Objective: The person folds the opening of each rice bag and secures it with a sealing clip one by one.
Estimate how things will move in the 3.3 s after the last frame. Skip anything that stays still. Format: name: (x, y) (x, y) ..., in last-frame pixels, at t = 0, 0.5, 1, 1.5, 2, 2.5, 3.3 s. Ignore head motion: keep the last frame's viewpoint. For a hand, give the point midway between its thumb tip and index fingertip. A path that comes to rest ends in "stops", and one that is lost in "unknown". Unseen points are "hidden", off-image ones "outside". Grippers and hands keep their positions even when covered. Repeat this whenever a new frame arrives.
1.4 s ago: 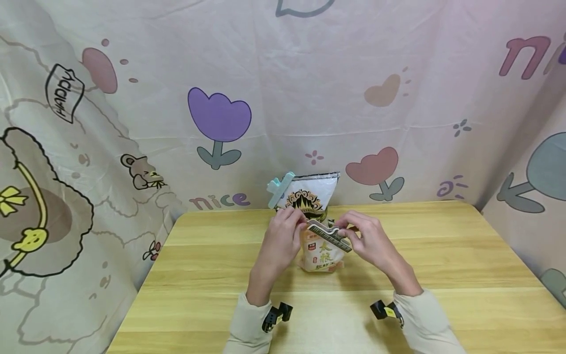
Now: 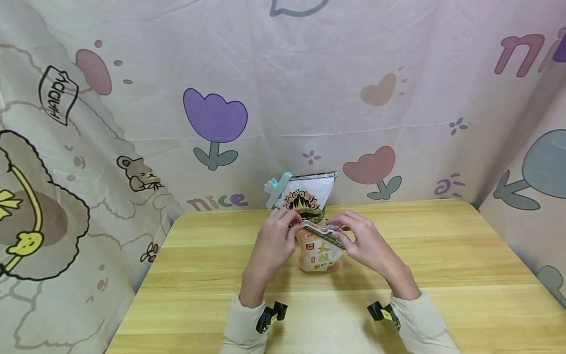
small peach rice bag with sealing clip: (319, 250) (317, 252) (302, 252) (270, 249) (246, 241) (239, 233) (237, 228)
left hand: (295, 228) (295, 232) (276, 232) (239, 227) (212, 219) (207, 210) (206, 206)
right hand: (325, 232) (312, 233) (294, 235) (255, 230) (229, 218) (223, 210) (222, 207)

